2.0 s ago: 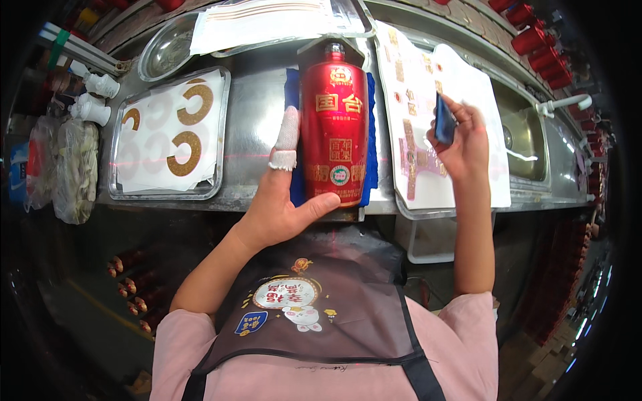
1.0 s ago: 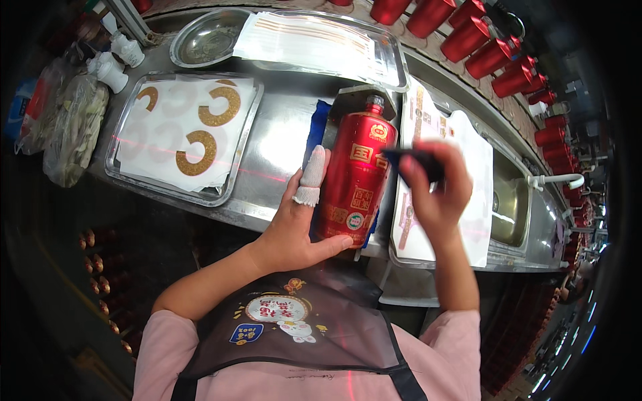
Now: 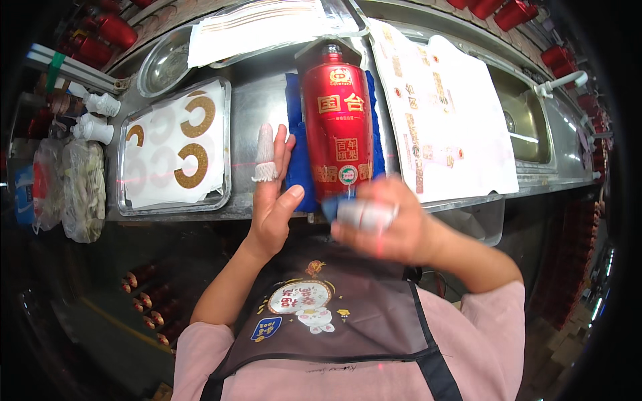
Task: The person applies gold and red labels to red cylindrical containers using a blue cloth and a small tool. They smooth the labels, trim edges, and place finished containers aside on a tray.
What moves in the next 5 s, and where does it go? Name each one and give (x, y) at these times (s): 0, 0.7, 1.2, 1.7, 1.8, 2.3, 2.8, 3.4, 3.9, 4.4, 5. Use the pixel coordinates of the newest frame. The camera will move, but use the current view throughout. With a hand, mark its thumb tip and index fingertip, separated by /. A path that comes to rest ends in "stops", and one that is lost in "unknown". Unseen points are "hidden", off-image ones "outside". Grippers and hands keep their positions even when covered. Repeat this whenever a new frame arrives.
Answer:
small dark blue scraper: (336, 210) (361, 175) (348, 158) (400, 179) (361, 180) (396, 180) (399, 163) (396, 176) (381, 186) (298, 203) (371, 176)
left hand: (300, 191)/(271, 125) (311, 212)/(280, 131) (354, 203)/(314, 127) (341, 206)/(297, 125) (343, 205)/(294, 122) (344, 200)/(318, 128) (341, 198)/(320, 128) (366, 217)/(353, 161) (344, 205)/(321, 158) (326, 207)/(265, 160) (360, 199)/(327, 131)
right hand: (350, 221)/(342, 224) (371, 203)/(365, 197) (363, 174)/(363, 168) (383, 168)/(393, 164) (368, 175)/(381, 170) (383, 169)/(393, 168) (387, 156)/(398, 156) (378, 176)/(390, 168) (363, 185)/(369, 173) (320, 204)/(302, 194) (369, 179)/(373, 165)

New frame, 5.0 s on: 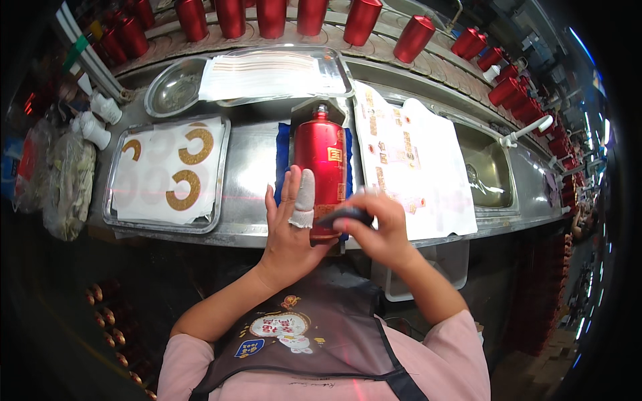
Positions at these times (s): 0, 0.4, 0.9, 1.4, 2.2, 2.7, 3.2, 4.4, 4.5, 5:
red bottle with gold lettering: (321, 172) (321, 180) (316, 184) (320, 181) (329, 174) (353, 162) (261, 243) (134, 348) (123, 335) hidden
small dark blue scraper: (343, 218) (326, 240) (344, 138) (328, 189) (384, 192) hidden hidden hidden hidden hidden
left hand: (333, 237)/(312, 176) (324, 242)/(314, 187) (318, 246)/(298, 178) (317, 242)/(302, 179) (319, 195)/(300, 153) (341, 101)/(328, 111) (189, 222)/(189, 217) (121, 349)/(124, 353) (104, 331)/(104, 335) (175, 33)/(169, 27)
right hand: (342, 220)/(346, 208) (332, 217)/(330, 214) (336, 159)/(341, 146) (339, 203)/(338, 199) (379, 193)/(383, 191) (363, 217)/(374, 175) (299, 288)/(267, 245) (324, 215)/(311, 176) (312, 221)/(304, 182) (366, 228)/(373, 197)

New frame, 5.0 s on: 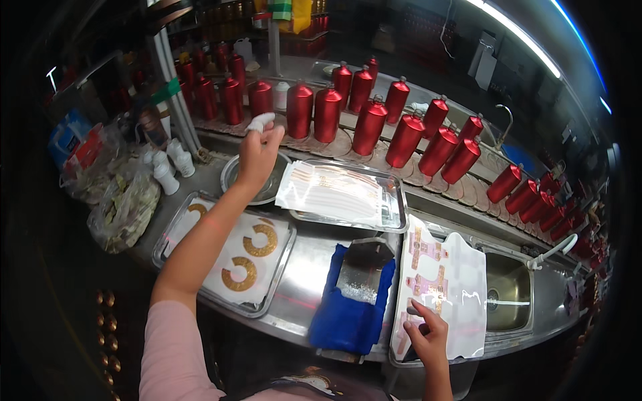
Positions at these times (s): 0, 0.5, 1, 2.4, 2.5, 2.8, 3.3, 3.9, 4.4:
plain red bottle: (299, 110) (313, 112) (291, 131) (349, 278) (349, 278) (357, 278) (349, 276) (332, 277) (314, 275)
gold C-shaped label: (239, 274) (239, 274) (239, 274) (258, 275) (254, 273) (237, 250) (234, 250) (205, 249) (165, 238)
left hand: (280, 130)/(272, 120) (334, 88)/(322, 87) (283, 101)/(295, 106) (256, 288)/(231, 255) (247, 282)/(221, 250) (220, 250)/(214, 219) (225, 242)/(209, 227) (191, 242)/(178, 219) (156, 228)/(153, 208)
right hand: (405, 327)/(414, 303) (416, 325)/(425, 308) (408, 319)/(416, 303) (339, 310)/(343, 265) (339, 310)/(344, 267) (341, 313)/(343, 277) (338, 310)/(344, 264) (332, 311)/(341, 260) (324, 309)/(335, 258)

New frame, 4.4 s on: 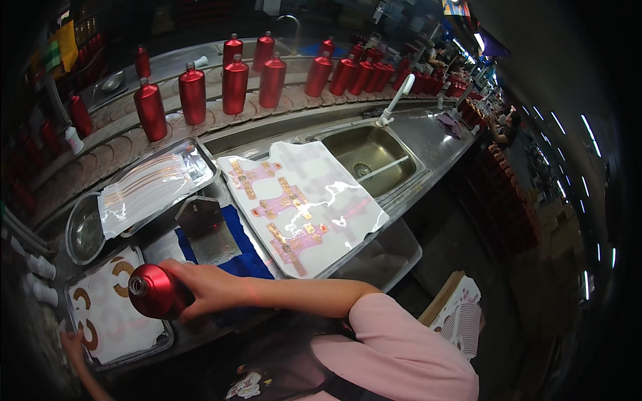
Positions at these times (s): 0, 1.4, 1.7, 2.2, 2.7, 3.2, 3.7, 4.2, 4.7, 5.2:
small dark blue scraper: hidden (236, 352) (214, 325) (209, 296) (198, 311) (195, 314) (190, 310) (196, 309) (194, 309) hidden
gold C-shaped label: (87, 335) (193, 332) (165, 298) (159, 286) (155, 288) (153, 284) (149, 285) stops
left hand: (77, 333)/(63, 320) (177, 349)/(135, 328) (157, 321)/(121, 305) (141, 309)/(113, 289) (144, 301)/(125, 274) (139, 296)/(127, 270) (145, 302)/(128, 272) (145, 302)/(125, 274) (152, 313)/(123, 283) (135, 314)/(138, 303)
right hand: (186, 317)/(159, 265) (203, 330)/(196, 318) (180, 298)/(161, 267) (169, 274)/(158, 232) (161, 289)/(150, 233) (159, 290)/(148, 235) (158, 287)/(145, 238) (160, 277)/(145, 238) (159, 287)/(144, 240) (153, 297)/(135, 246)

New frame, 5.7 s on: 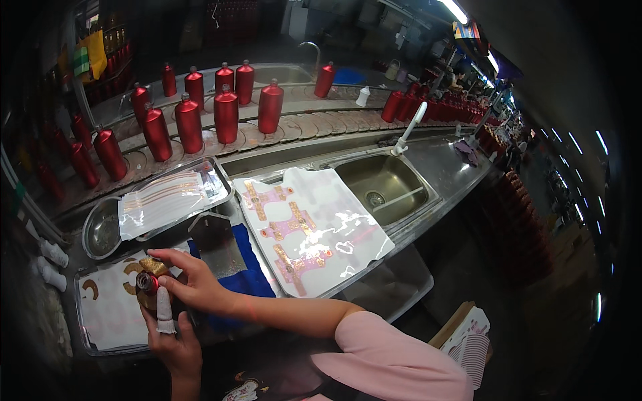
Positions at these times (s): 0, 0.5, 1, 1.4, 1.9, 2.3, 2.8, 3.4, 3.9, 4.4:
small dark blue scraper: hidden hidden hidden hidden (207, 318) (211, 323) (207, 313) (205, 316) (202, 301) (200, 294)
plain red bottle: (160, 293) (151, 287) (143, 291) (145, 294) (167, 297) (163, 297) stops
gold C-shaped label: (155, 278) (153, 279) (153, 286) (154, 292) (164, 296) (158, 295) stops
left hand: (182, 315)/(158, 293) (169, 302)/(128, 283) (153, 307)/(129, 275) (163, 313)/(134, 277) (185, 321)/(150, 276) (157, 308)/(143, 272) (158, 300)/(144, 273) (166, 307)/(144, 274) (167, 298)/(150, 273) (164, 297)/(149, 272)
right hand: (162, 280)/(150, 249) (157, 282)/(144, 248) (155, 285)/(141, 246) (156, 280)/(142, 242) (174, 285)/(163, 248) (177, 289)/(171, 256) (170, 291)/(165, 271) (168, 301)/(162, 273) (163, 280)/(158, 271) (159, 274)/(159, 270)

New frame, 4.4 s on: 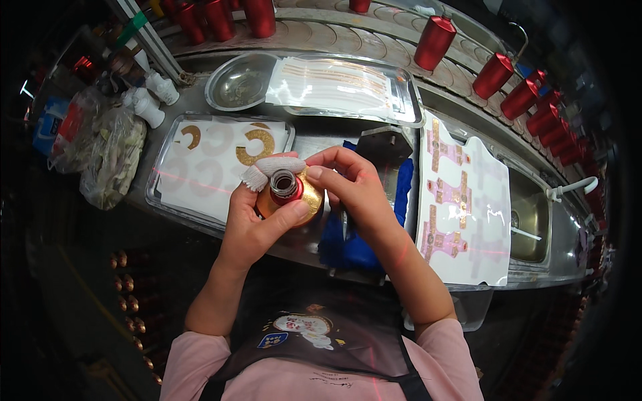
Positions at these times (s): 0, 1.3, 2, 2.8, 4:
small dark blue scraper: (346, 223) (345, 185) (317, 199) (293, 241) hidden
plain red bottle: (290, 197) (294, 199) (291, 194) (308, 194) (264, 171)
gold C-shaped label: (292, 196) (294, 200) (291, 194) (310, 192) hidden
left hand: (303, 206)/(297, 164) (305, 238)/(295, 164) (307, 233)/(297, 157) (331, 212)/(293, 167) (285, 200)/(267, 150)
right hand: (310, 173)/(308, 164) (331, 189)/(338, 166) (336, 218)/(334, 219) (320, 240)/(306, 237) (287, 227)/(309, 231)

